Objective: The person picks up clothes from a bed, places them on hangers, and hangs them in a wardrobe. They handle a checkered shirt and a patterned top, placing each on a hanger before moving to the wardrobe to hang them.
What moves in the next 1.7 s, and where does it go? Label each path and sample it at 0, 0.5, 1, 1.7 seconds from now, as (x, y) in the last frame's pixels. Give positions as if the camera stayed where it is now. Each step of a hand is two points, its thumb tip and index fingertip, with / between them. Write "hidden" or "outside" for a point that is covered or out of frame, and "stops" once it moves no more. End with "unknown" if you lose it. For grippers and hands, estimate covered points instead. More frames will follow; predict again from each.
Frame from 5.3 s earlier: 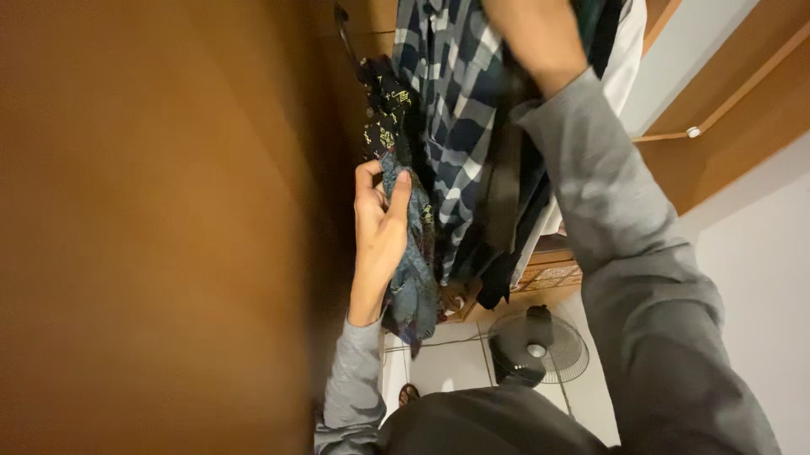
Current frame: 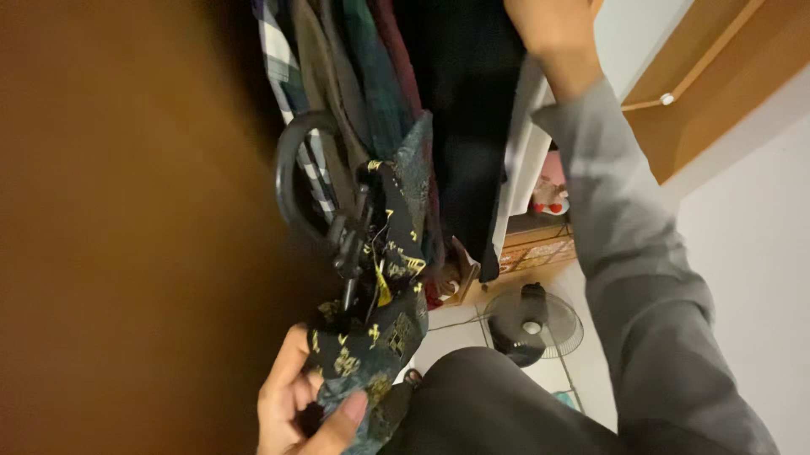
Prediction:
dark patterned top on a black hanger: (377, 316) (388, 312) (378, 335) (544, 181)
white shirt: (526, 152) (526, 152) (500, 121) (448, 62)
left hand: (357, 397)/(344, 351) (370, 408)/(357, 366) (361, 404)/(335, 330) outside

